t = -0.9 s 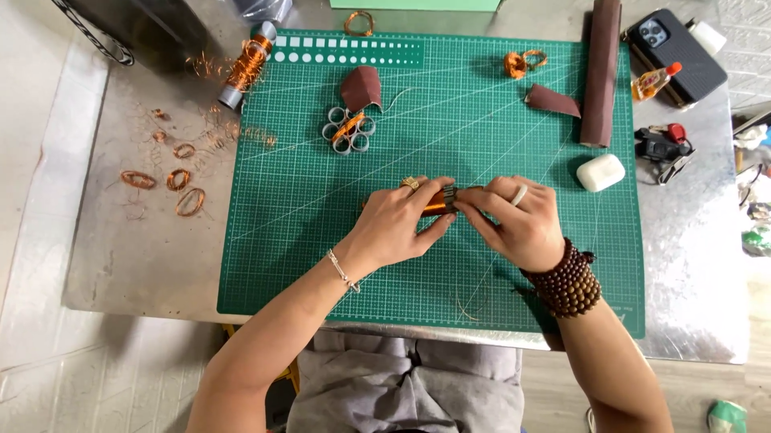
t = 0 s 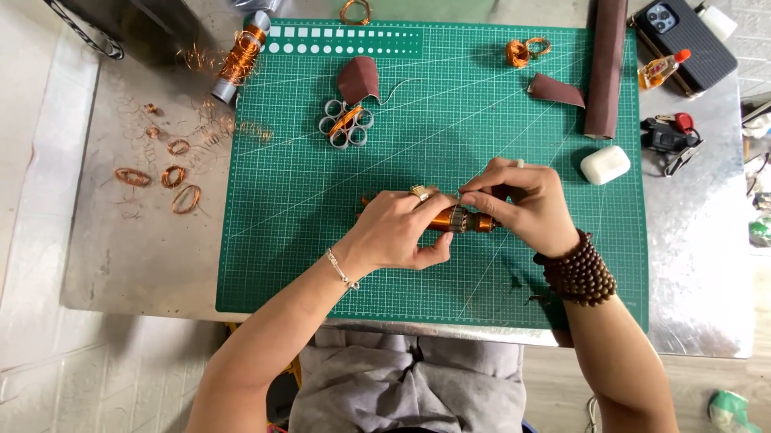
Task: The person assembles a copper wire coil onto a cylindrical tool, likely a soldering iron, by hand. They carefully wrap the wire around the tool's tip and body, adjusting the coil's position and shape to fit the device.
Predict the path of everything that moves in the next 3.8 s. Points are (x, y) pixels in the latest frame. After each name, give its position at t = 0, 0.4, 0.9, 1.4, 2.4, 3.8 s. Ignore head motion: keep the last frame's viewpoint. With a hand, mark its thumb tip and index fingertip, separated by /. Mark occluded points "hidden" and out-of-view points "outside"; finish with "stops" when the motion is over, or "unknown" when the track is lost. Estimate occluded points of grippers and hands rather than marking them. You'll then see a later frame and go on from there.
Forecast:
copper-wound cylindrical tool: (438, 218) (434, 212) (427, 186) (428, 184) (430, 179) (420, 170)
left hand: (452, 241)/(452, 210) (446, 237)/(449, 208) (435, 200)/(427, 179) (416, 180)/(419, 172) (418, 181)/(421, 175) (406, 166)/(429, 156)
right hand: (460, 199)/(461, 194) (457, 198)/(452, 196) (461, 192)/(458, 195) (456, 200)/(446, 199) (449, 209)/(435, 192) (472, 175)/(465, 174)

